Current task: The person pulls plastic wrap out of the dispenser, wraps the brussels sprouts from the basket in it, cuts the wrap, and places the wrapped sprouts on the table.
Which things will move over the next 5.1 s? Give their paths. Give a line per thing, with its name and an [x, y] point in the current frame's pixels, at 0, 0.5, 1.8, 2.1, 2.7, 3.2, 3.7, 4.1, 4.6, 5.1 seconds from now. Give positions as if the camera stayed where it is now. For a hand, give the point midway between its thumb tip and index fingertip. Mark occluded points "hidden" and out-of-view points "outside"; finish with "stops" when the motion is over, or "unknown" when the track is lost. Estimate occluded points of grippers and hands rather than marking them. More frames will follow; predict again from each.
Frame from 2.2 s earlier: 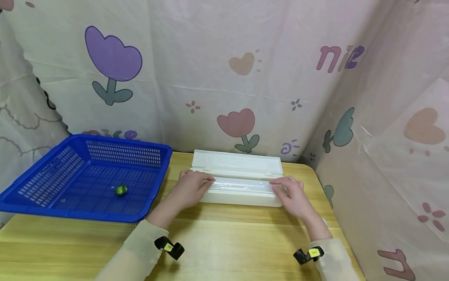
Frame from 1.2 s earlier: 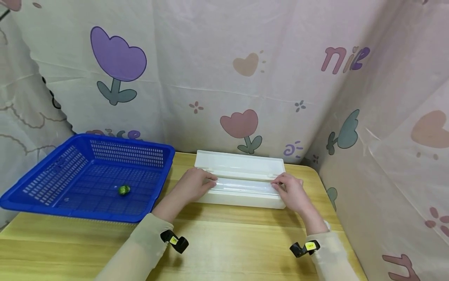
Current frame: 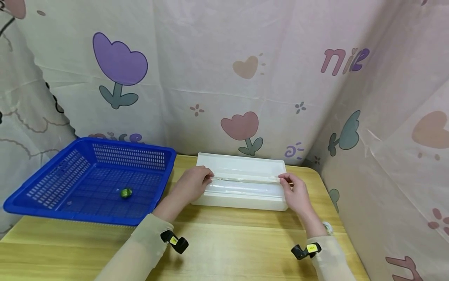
clear plastic wrap sheet: [246, 183] [244, 183] [245, 174] [246, 170] [246, 166] [248, 160] [249, 155] [250, 150] [251, 145] [251, 145]
left hand: [207, 181] [205, 178] [202, 163] [202, 156] [201, 147] [201, 138] [201, 126] [203, 114] [204, 106] [205, 106]
right hand: [277, 180] [274, 185] [284, 170] [287, 167] [291, 158] [296, 150] [301, 138] [306, 127] [309, 119] [309, 119]

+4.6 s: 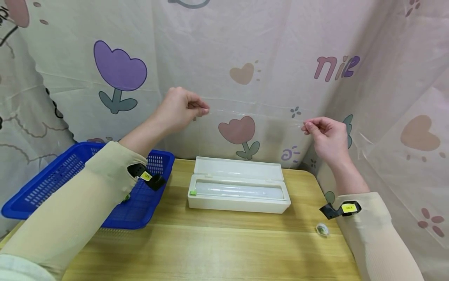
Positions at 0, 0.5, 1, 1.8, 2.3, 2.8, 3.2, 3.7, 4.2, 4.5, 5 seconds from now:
clear plastic wrap sheet: [248, 148] [248, 148] [248, 153] [250, 183] [246, 214] [242, 230] [240, 233] [237, 237] stops
left hand: [202, 111] [203, 110] [202, 118] [189, 183] [185, 237] [184, 267] [185, 273] [182, 280] outside [189, 273] outside
right hand: [303, 123] [303, 123] [306, 131] [317, 185] [311, 232] [298, 262] [290, 270] [282, 278] [276, 275] [267, 274] [267, 274]

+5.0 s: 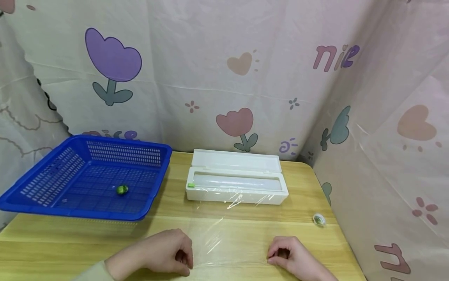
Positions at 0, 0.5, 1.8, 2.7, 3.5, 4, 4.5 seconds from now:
green brussels sprout: [122, 189] [122, 189] [122, 189] [124, 188] [126, 169] [149, 167] [180, 180]
left hand: [185, 276] [183, 271] [125, 174] [120, 189] [122, 166] [143, 168] [175, 183]

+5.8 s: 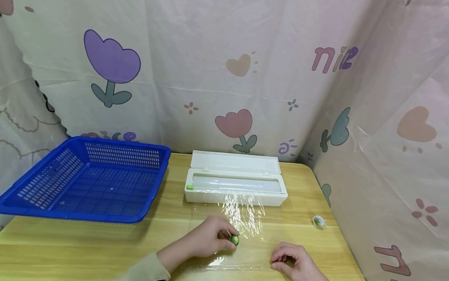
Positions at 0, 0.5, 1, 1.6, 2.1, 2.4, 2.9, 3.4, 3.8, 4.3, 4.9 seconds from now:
green brussels sprout: [234, 240] [236, 247] [237, 244] [237, 244] [236, 241] [236, 241] [237, 239] [237, 238] [238, 237] [236, 232] [235, 227]
clear plastic wrap sheet: [236, 230] [236, 230] [236, 230] [235, 223] [235, 221] [235, 221] [235, 220] [235, 217] [235, 215] [235, 214] [234, 211]
left hand: [233, 247] [235, 254] [208, 268] [189, 252] [191, 241] [190, 239] [188, 232] [227, 244] [232, 242] [230, 236] [231, 231]
right hand: [269, 268] [269, 269] [269, 272] [271, 256] [270, 244] [273, 244] [276, 228] [238, 242] [233, 244] [232, 238] [232, 231]

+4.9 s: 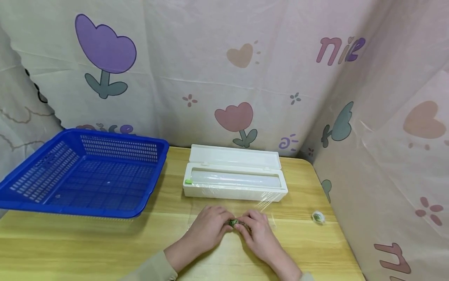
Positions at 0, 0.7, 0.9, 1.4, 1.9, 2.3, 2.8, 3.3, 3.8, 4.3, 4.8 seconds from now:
green brussels sprout: [234, 223] [234, 217] [233, 214] stops
clear plastic wrap sheet: [234, 208] [234, 204] [233, 203] [233, 201] [232, 201] [232, 201] [232, 203] [231, 206] [226, 210] stops
left hand: [230, 227] [230, 220] [229, 218] [229, 213] [228, 213] [228, 213] [228, 212] [219, 201] [192, 180] [188, 176] [189, 177]
right hand: [231, 227] [230, 220] [230, 218] [228, 214] [229, 214] [230, 214] [230, 215] [230, 215] [232, 213] [231, 211] [225, 210]

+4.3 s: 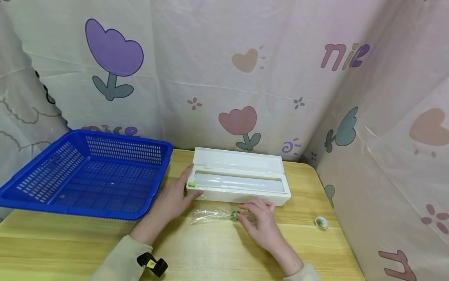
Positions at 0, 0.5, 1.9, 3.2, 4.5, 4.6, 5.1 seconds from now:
green slide cutter tab: [192, 184] [192, 184] [191, 184] [215, 186] [276, 191] [279, 191] [285, 191]
right hand: [234, 214] [228, 213] [183, 185] [209, 188] [272, 193] [275, 193] [285, 194]

